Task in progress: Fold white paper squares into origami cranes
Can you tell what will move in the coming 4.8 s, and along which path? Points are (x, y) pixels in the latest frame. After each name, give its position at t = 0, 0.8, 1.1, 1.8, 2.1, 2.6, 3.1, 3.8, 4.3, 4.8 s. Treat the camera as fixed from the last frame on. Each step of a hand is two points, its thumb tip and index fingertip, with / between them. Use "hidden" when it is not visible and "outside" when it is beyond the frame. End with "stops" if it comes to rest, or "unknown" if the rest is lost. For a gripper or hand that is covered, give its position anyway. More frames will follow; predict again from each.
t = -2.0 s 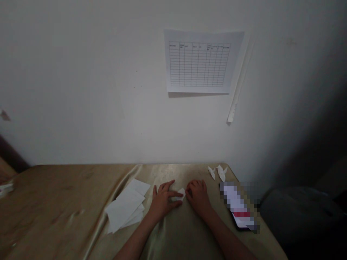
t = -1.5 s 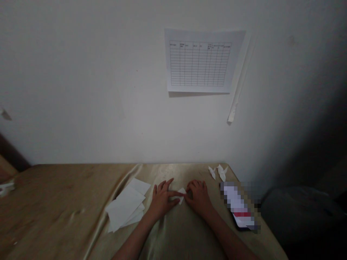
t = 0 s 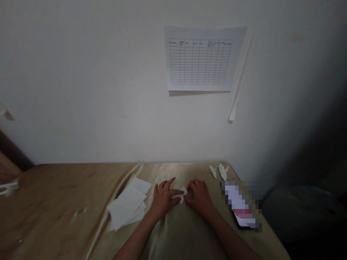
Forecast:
right hand: (186, 196)/(188, 190) (185, 198)/(187, 190) (186, 196)/(187, 190) (189, 189)/(188, 189) (189, 190)/(187, 189) (186, 196)/(184, 195) (186, 195)/(182, 195) (182, 202)/(183, 197) (188, 198)/(185, 199) (186, 195)/(187, 194)

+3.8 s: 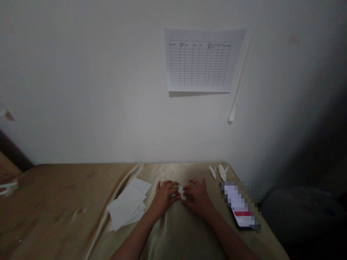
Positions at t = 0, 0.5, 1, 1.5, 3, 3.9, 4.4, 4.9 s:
right hand: (182, 203)/(183, 197) (187, 198)/(185, 199) (186, 196)/(187, 195) (186, 194)/(184, 191) (184, 194)/(184, 192) (183, 195)/(184, 192) (187, 196)/(184, 192) (192, 196)/(184, 192)

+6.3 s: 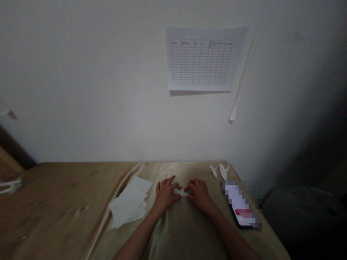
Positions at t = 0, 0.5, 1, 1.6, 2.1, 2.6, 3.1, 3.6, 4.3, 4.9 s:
partly folded white origami paper: (182, 192) (182, 192) (183, 192) (182, 192) (183, 193) (182, 192) (183, 195) (184, 196) (183, 197) (184, 199)
left hand: (178, 197)/(181, 189) (179, 196)/(181, 189) (180, 196)/(182, 188) (177, 197)/(181, 189) (177, 197)/(182, 189) (178, 195)/(180, 184) (179, 197)/(183, 186) (179, 197)/(183, 188) (179, 198)/(182, 192) (179, 198)/(181, 197)

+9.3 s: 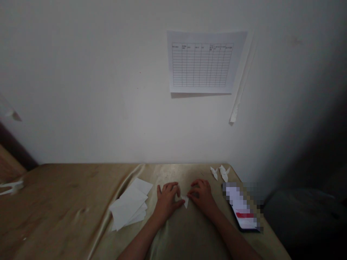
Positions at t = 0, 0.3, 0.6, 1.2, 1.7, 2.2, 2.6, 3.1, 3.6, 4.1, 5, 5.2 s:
right hand: (189, 195)/(188, 194) (188, 193)/(189, 193) (189, 192)/(189, 190) (189, 198)/(186, 194) (188, 197)/(186, 194) (189, 197)/(186, 194) (188, 194)/(187, 193) (192, 198)/(188, 195) (191, 202)/(187, 199) (189, 202)/(187, 202) (191, 195)/(186, 196) (191, 196)/(187, 196)

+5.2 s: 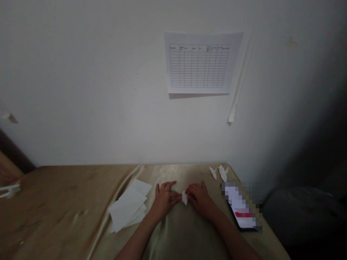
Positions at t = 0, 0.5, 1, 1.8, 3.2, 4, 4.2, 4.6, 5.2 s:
left hand: (181, 199)/(182, 198) (183, 204)/(182, 198) (185, 205)/(182, 199) (186, 201)/(182, 199) (182, 194)/(183, 192) stops
right hand: (190, 197)/(186, 196) (190, 196)/(187, 196) (189, 196)/(186, 196) (188, 199)/(187, 197) (189, 193)/(186, 189) (189, 194)/(187, 191) (187, 193)/(187, 191) (189, 195)/(187, 190) (191, 197)/(188, 193)

